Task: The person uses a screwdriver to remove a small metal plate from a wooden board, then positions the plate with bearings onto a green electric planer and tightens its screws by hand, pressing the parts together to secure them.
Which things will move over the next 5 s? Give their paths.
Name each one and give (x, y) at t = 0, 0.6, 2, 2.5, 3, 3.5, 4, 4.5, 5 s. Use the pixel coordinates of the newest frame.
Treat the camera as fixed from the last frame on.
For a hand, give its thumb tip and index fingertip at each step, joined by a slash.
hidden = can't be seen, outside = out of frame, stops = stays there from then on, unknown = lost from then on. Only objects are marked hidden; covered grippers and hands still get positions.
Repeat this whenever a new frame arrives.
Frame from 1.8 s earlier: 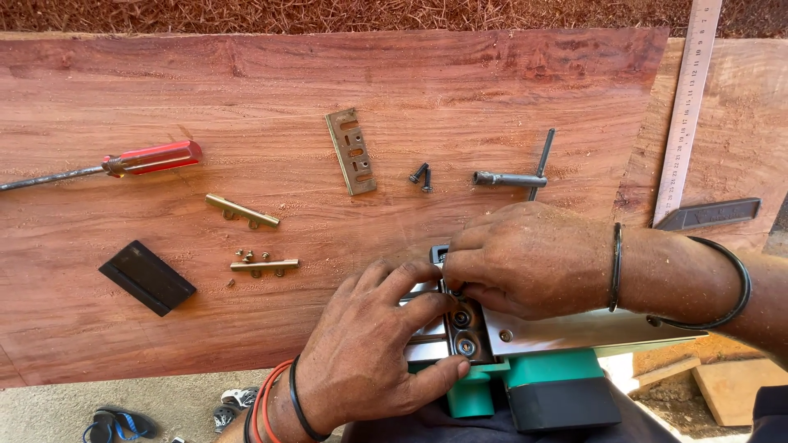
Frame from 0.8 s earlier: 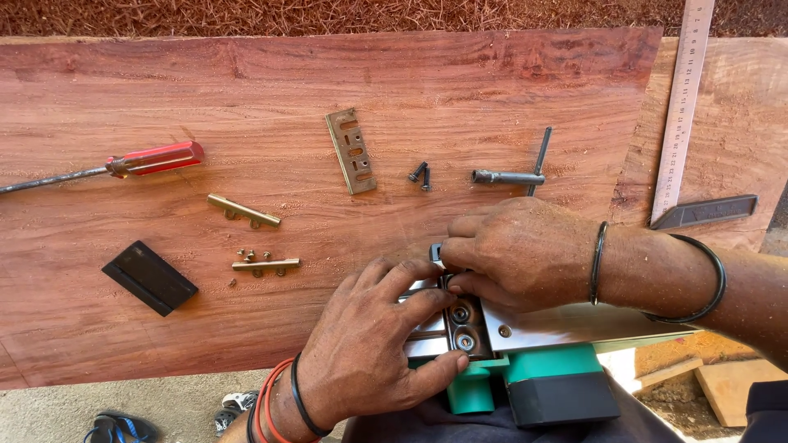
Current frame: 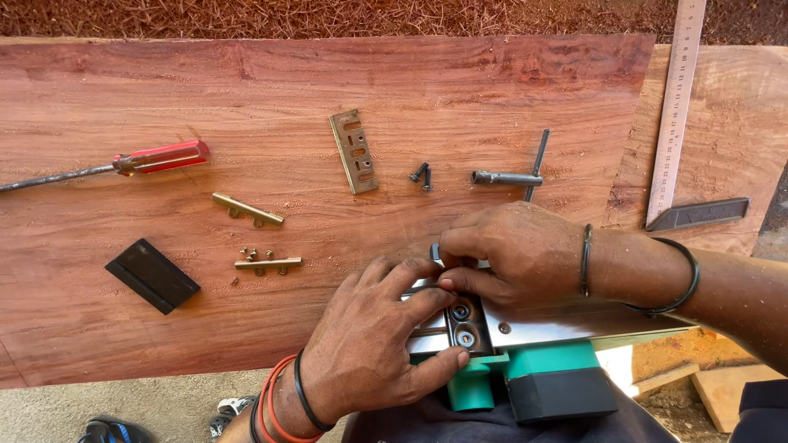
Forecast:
green electric planer: (520, 338) (521, 341) (515, 354) (519, 355) (518, 351) (517, 345) (518, 346) (517, 341) (511, 335)
left hand: (462, 359)/(451, 302) (462, 360)/(455, 302) (454, 373)/(448, 315) (455, 375)/(448, 319) (458, 373)/(451, 316) (457, 372)/(452, 315) (459, 368)/(453, 311) (455, 366)/(450, 302) (403, 340)/(379, 284)
right hand: (451, 286)/(459, 270) (462, 293)/(458, 273) (461, 295)/(453, 275) (466, 298)/(450, 280) (468, 293)/(458, 275) (465, 288)/(461, 272) (466, 297)/(453, 279) (467, 291)/(462, 273) (462, 296)/(465, 274)

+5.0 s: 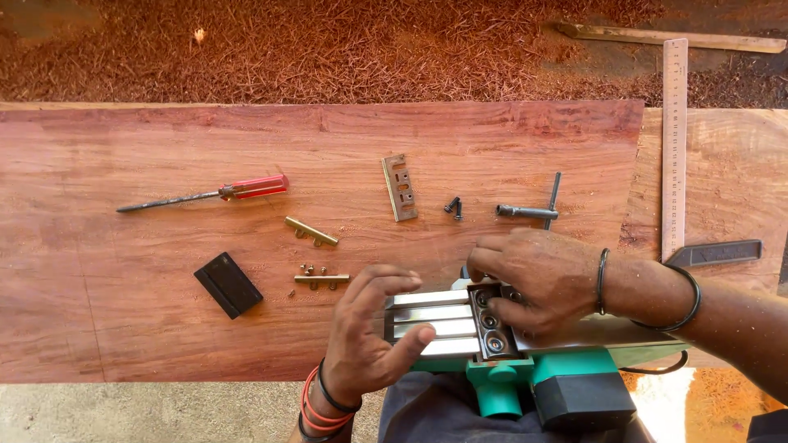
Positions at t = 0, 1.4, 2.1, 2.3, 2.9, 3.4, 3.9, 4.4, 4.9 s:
small black bolt: (458, 210) (458, 210) (458, 210) (458, 210) (458, 210) (473, 230) (492, 253) (514, 282) (536, 292)
left hand: (440, 332)/(419, 286) (381, 358)/(382, 300) (382, 359)/(382, 298) (383, 359)/(382, 297) (383, 360)/(383, 296) (380, 361)/(382, 300) (380, 360)/(380, 300) (491, 366)/(483, 351) (502, 350)/(487, 346)
right hand: (490, 306)/(491, 288) (479, 294)/(487, 280) (481, 294)/(486, 281) (475, 291)/(486, 278) (478, 290)/(485, 277) (472, 218)/(464, 206) (472, 238)/(466, 224) (521, 297)/(514, 276) (551, 307)/(541, 285)

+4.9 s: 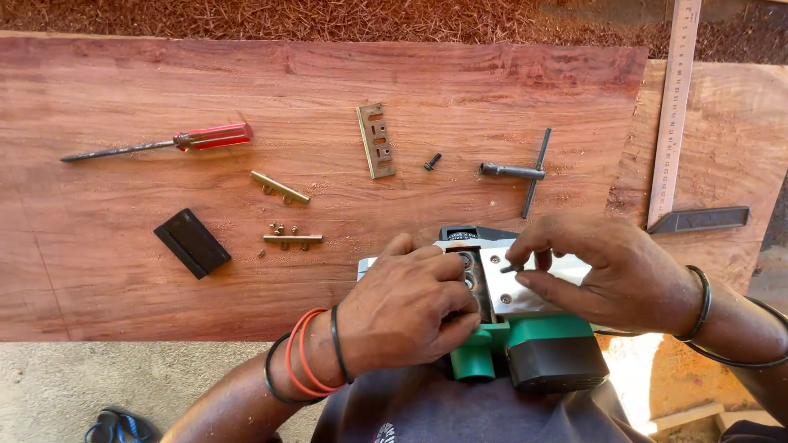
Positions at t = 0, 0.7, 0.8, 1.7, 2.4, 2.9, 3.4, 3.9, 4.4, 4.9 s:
green electric planer: (511, 305) (501, 306) (500, 305) (497, 306) (496, 320) (495, 326) (494, 328) (493, 332) (513, 322) (521, 321)
small black bolt: (510, 268) (467, 300) (466, 298) (463, 302) hidden hidden hidden hidden hidden hidden
left hand: (472, 326)/(458, 322) (447, 341)/(463, 321) (439, 339)/(462, 320) (438, 336)/(458, 321) (440, 341)/(453, 329) (439, 347)/(453, 331) (441, 348)/(454, 331) (439, 353)/(451, 326) (473, 313)/(453, 297) (463, 306)/(453, 294)
right hand: (526, 284)/(516, 260) (488, 310)/(474, 297) (486, 309)/(469, 296) (484, 315)/(475, 301) (462, 316)/(477, 301) (458, 320)/(484, 299) (466, 318)/(477, 295) (459, 318)/(480, 300) (556, 299)/(586, 290) (629, 314)/(644, 313)

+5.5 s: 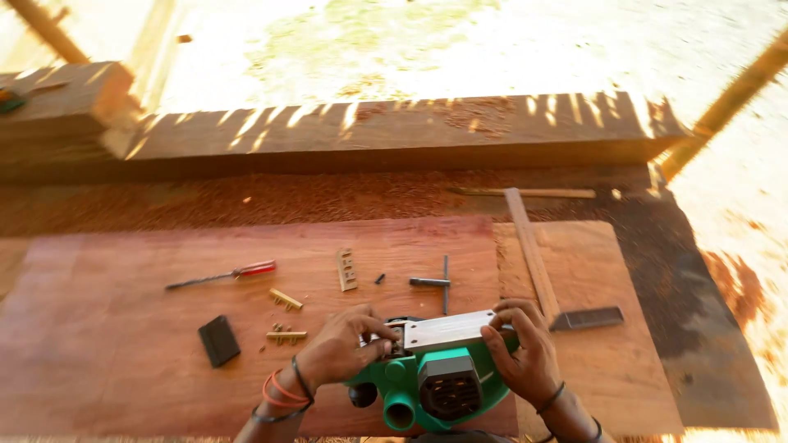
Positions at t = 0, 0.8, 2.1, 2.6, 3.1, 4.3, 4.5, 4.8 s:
left hand: (392, 347)/(385, 344) (394, 365)/(406, 359) (396, 355)/(407, 329) (398, 350)/(410, 325) (394, 348)/(403, 320) (380, 330)/(409, 314) (392, 347)/(412, 325) (397, 349)/(406, 313)

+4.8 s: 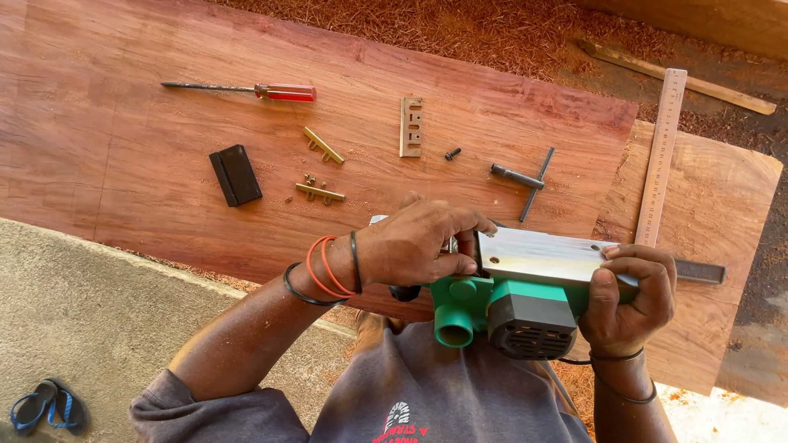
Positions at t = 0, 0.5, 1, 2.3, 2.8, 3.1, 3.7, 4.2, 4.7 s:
green electric planer: (511, 283) (511, 282) (513, 283) (485, 288) stops
small black bolt: (453, 154) (453, 154) (453, 154) (455, 254) hidden hidden hidden hidden hidden
left hand: (467, 269)/(489, 228) (454, 250)/(487, 222) (454, 245)/(471, 214) (317, 252)/(313, 246) stops
right hand: (602, 266)/(607, 273) (604, 263)/(608, 271) (603, 264)/(616, 264) (472, 259)/(463, 254) (460, 258)/(471, 247) (453, 258)/(476, 250) (458, 252)/(469, 238) (460, 257)/(470, 253) (470, 255)/(457, 242)

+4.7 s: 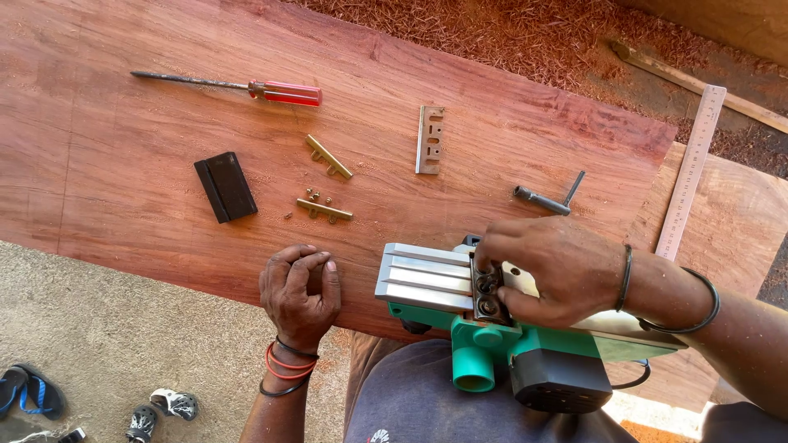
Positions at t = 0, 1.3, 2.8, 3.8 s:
small black bolt: hidden (494, 204) (501, 223) (501, 223)
left hand: (329, 261)/(325, 257) (331, 262)/(326, 258) (475, 341)/(481, 315) (473, 336)/(490, 299)
right hand: (508, 290)/(492, 272) (502, 200)/(503, 192) (504, 327)/(495, 267) (505, 322)/(509, 278)

